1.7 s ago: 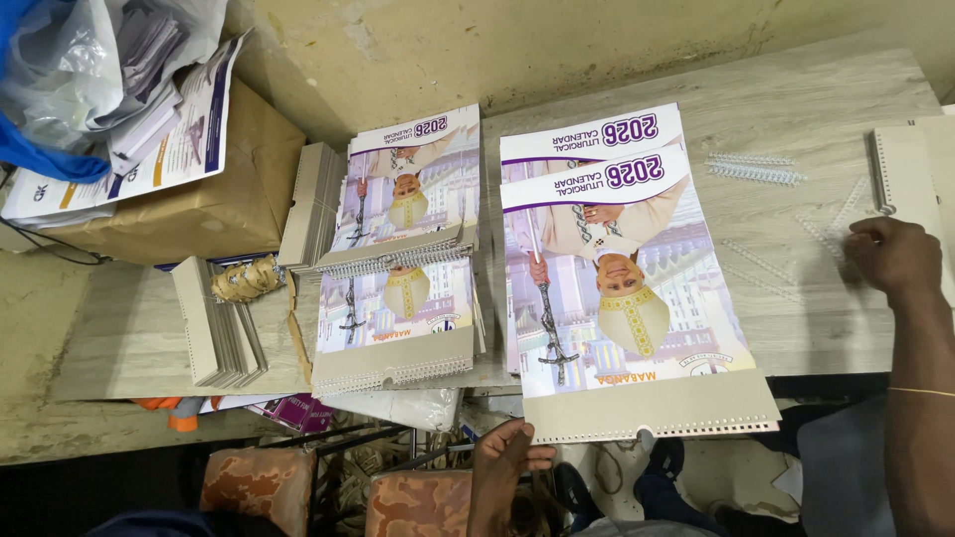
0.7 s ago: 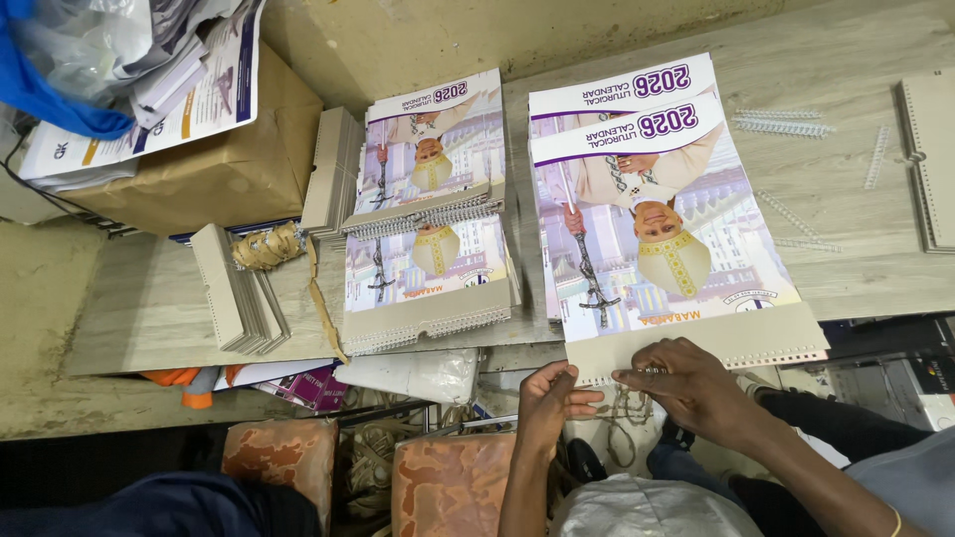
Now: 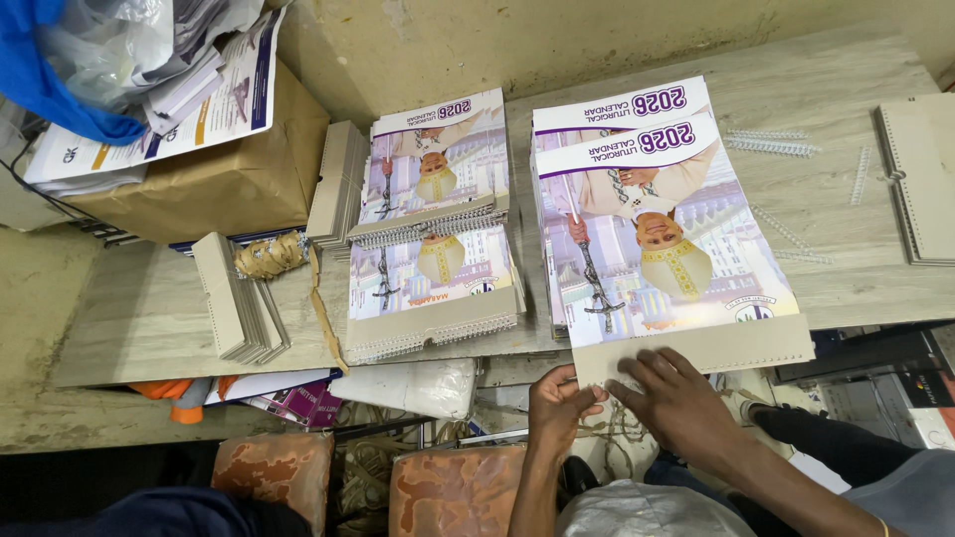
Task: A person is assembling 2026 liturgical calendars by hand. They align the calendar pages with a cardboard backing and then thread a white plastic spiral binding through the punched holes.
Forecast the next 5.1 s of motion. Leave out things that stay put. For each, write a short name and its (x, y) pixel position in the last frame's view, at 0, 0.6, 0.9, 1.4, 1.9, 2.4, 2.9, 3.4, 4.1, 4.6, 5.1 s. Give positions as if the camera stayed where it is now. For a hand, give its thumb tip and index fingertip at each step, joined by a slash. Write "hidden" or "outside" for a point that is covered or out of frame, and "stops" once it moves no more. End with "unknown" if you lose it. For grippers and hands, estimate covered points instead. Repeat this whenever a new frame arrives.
2026 calendar with cardboard backing: (661, 251) (645, 244) (649, 237) (635, 233) (636, 234) (640, 236) (638, 234) (632, 235) (638, 236) (619, 209) (438, 154)
white spiral binding: (621, 386) (614, 371) (616, 367) (594, 367) (587, 367) (586, 367) (588, 365) (583, 362) (591, 364) (552, 318) (399, 222)
white spiral binding: (777, 228) (777, 228) (777, 228) (757, 221) (710, 295) (705, 352) (705, 353) (701, 352) (711, 354) (670, 348) (485, 210)
left hand: (603, 387)/(592, 372) (589, 374)/(594, 378) (595, 371)/(590, 352) (596, 360)/(608, 370) (646, 351)/(650, 358) (656, 348)/(666, 351) (677, 357)/(676, 365) (669, 353)/(673, 359) (672, 348)/(674, 355) (538, 293)/(530, 275) (392, 211)/(392, 223)
right hand: (638, 405)/(612, 384) (653, 360)/(651, 358) (653, 346)/(660, 386) (765, 231)/(762, 224) (730, 299)/(713, 289) (711, 363)/(687, 356) (693, 383)/(678, 363) (703, 352)/(687, 363) (726, 336)/(720, 359) (695, 324)/(673, 367) (491, 183)/(499, 201)

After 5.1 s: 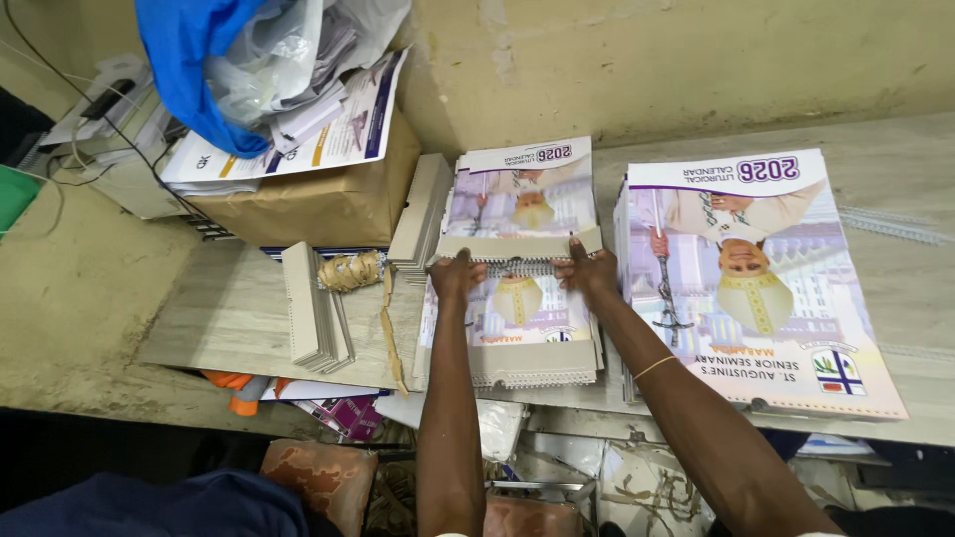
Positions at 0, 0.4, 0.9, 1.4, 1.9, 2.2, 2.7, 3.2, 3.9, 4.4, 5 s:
2026 calendar page set: (749, 272) (749, 272) (749, 280) (749, 274) (749, 269) (748, 265) (746, 259) (777, 235) (790, 224) (765, 244) (714, 311)
left hand: (466, 249)/(464, 261) (463, 242)/(438, 252) (759, 427)/(757, 390) (755, 406)/(731, 393) (735, 389)/(736, 397) (733, 388)/(737, 394) (783, 396)/(755, 355) (677, 244)/(674, 262) (685, 289)/(650, 266) (676, 352)/(643, 373) (633, 427)/(629, 444)
right hand: (572, 237)/(576, 255) (581, 243)/(579, 251) (742, 491)/(718, 489) (775, 489)/(746, 482) (790, 431)/(787, 408) (789, 407)/(786, 401) (922, 266)/(821, 300) (909, 266)/(891, 272) (893, 305)/(879, 329) (878, 324)/(854, 314) outside

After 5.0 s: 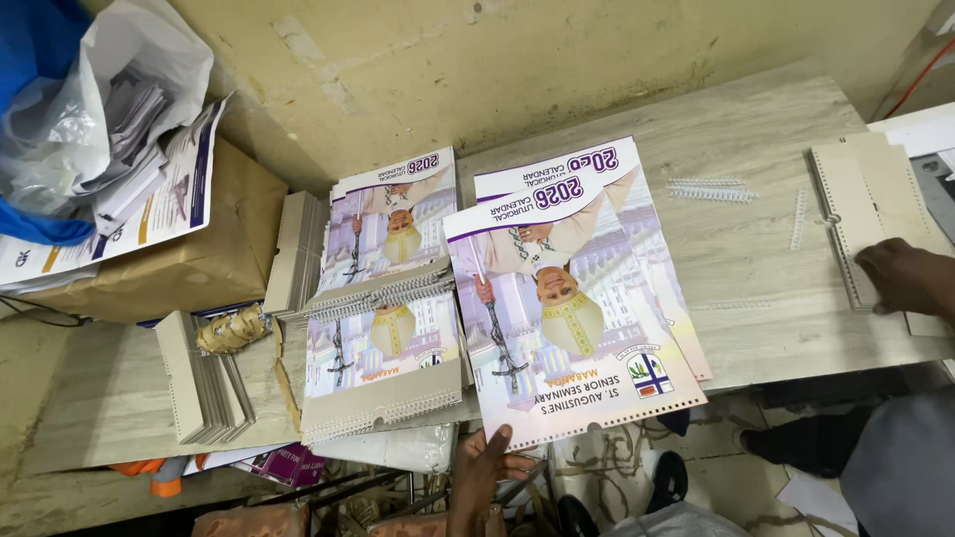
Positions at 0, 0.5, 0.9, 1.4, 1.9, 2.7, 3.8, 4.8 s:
punched cardboard backing strip: (854, 221) (861, 223) (783, 273) (604, 386) (555, 423) (581, 407) (553, 437) (538, 435)
white spiral binding: (798, 219) (798, 219) (798, 219) (798, 219) (798, 219) (803, 203) (535, 440) (534, 435)
left hand: (508, 424)/(511, 439) (508, 424)/(517, 429) (510, 427)/(521, 428) (503, 423)/(513, 423) (491, 429)/(503, 432) (489, 435)/(499, 429) (496, 429)/(504, 422) (508, 430)/(517, 434)
right hand: (876, 312)/(864, 262) (849, 305)/(871, 280) unknown

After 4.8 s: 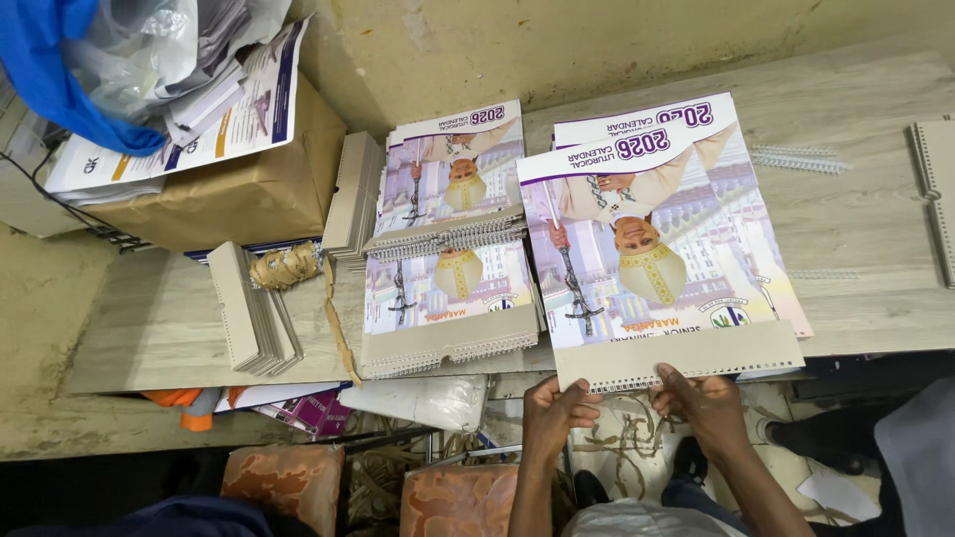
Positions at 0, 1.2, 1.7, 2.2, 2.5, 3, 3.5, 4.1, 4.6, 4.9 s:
2026 calendar page set: (645, 251) (637, 247) (643, 247) (644, 251) (645, 251) (642, 253) (644, 254) (636, 249) (440, 151) (447, 178)
punched cardboard backing strip: (677, 358) (656, 353) (660, 355) (660, 355) (663, 356) (658, 355) (659, 356) (639, 354) (440, 211) (446, 227)
white spiral binding: (615, 385) (596, 377) (599, 378) (602, 379) (603, 381) (604, 381) (605, 382) (572, 371) (386, 229) (402, 242)
white spiral binding: (824, 274) (804, 274) (717, 372) (711, 370) (718, 372) (724, 368) (723, 368) (706, 382) (486, 219) (489, 231)
left hand: (583, 381)/(589, 386) (592, 365)/(588, 382) (654, 356)/(666, 378) (656, 356)/(669, 372) (675, 369)/(673, 385) (681, 369)/(679, 376) (682, 371)/(673, 393) (551, 359)/(550, 393) (387, 222)/(387, 233) (399, 229)/(397, 246)
right hand: (658, 370)/(653, 397) (810, 254)/(807, 256) (700, 387)/(678, 375) (689, 392)/(674, 382) (715, 396)/(678, 380) (707, 366)/(700, 386) (751, 353)/(759, 368) (712, 368)/(701, 422) (493, 206)/(508, 215) (493, 211)/(510, 220)

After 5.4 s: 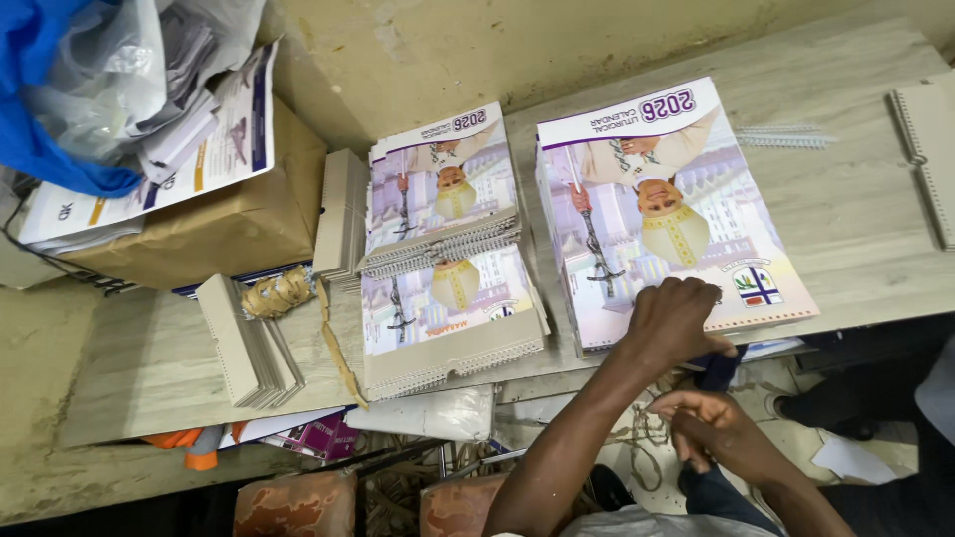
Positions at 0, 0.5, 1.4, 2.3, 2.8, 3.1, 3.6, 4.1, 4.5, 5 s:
left hand: (729, 348)/(704, 301) (715, 326)/(698, 320) (701, 301)/(703, 307) (710, 326)/(716, 307) (708, 309)/(706, 307) (695, 307)/(691, 305) (704, 307)/(708, 304) (703, 296)/(692, 302) (679, 290)/(668, 295) (673, 284)/(664, 285)
right hand: (667, 409)/(648, 411) (732, 390)/(713, 383) (733, 306)/(768, 305) (730, 316)/(756, 325) (728, 322)/(729, 340) (731, 313)/(727, 328) (728, 302)/(742, 271) (750, 285)/(748, 261) (744, 287)/(749, 307) (757, 283)/(762, 301)

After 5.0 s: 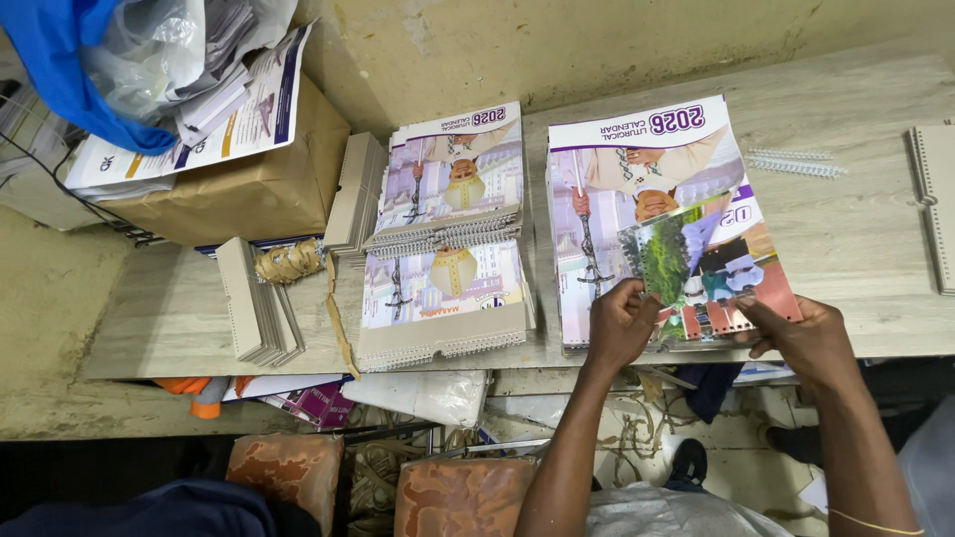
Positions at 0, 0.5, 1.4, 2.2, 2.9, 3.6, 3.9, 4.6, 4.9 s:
2026 calendar page set: (660, 219) (657, 212) (659, 211) (656, 218) (659, 201) (693, 120) (701, 163) (693, 167) (679, 219)
left hand: (657, 294)/(650, 295) (643, 288)/(638, 283) (613, 281)/(604, 285) (669, 292)/(663, 296) (661, 283)/(645, 278) (584, 176)/(583, 180) (606, 205)/(579, 184) (603, 252)/(595, 247) (594, 352)/(576, 363)
right hand: (739, 303)/(743, 321) (703, 271)/(717, 294) (747, 303)/(735, 302) (696, 288)/(714, 306) (739, 237)/(742, 278) (799, 152)/(788, 154) (828, 176)/(830, 160) (793, 217)/(782, 222) (764, 243)/(748, 240)

